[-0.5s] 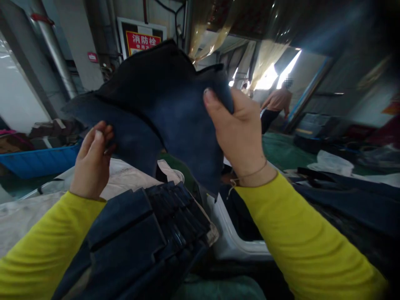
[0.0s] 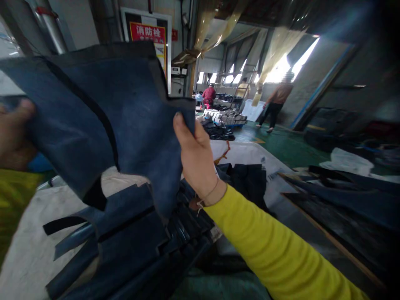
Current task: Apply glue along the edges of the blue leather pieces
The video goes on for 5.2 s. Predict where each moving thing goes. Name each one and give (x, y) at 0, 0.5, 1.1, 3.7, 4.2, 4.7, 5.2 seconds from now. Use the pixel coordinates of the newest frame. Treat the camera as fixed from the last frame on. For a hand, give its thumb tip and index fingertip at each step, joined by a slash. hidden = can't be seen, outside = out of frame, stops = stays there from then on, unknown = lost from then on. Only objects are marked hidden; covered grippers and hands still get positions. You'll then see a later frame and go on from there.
blue leather piece with black stripe: (112, 117) (94, 226) (113, 240) (113, 210) (113, 210) (113, 210) hidden
blue leather piece with black stripe: hidden hidden hidden (250, 187) (263, 87) (158, 89) (93, 212)
right hand: (178, 117)/(169, 117) (127, 252)/(123, 248) (139, 249)/(134, 262) (242, 155)/(246, 158) (276, 46)/(273, 75) (171, 109)/(167, 119) outside/(58, 273)

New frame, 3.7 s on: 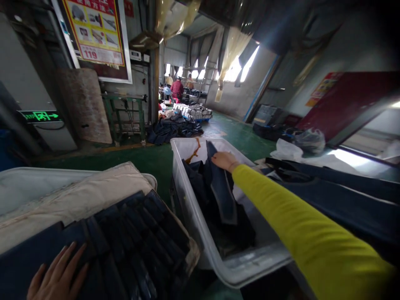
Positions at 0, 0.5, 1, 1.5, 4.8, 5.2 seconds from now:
blue leather piece with black stripe: (220, 183) (235, 62) (28, 48) outside (24, 282) (24, 282)
blue leather piece with black stripe: hidden hidden hidden hidden (197, 183) (201, 157)
left hand: (77, 273)/(85, 251) (110, 232)/(121, 212) unknown

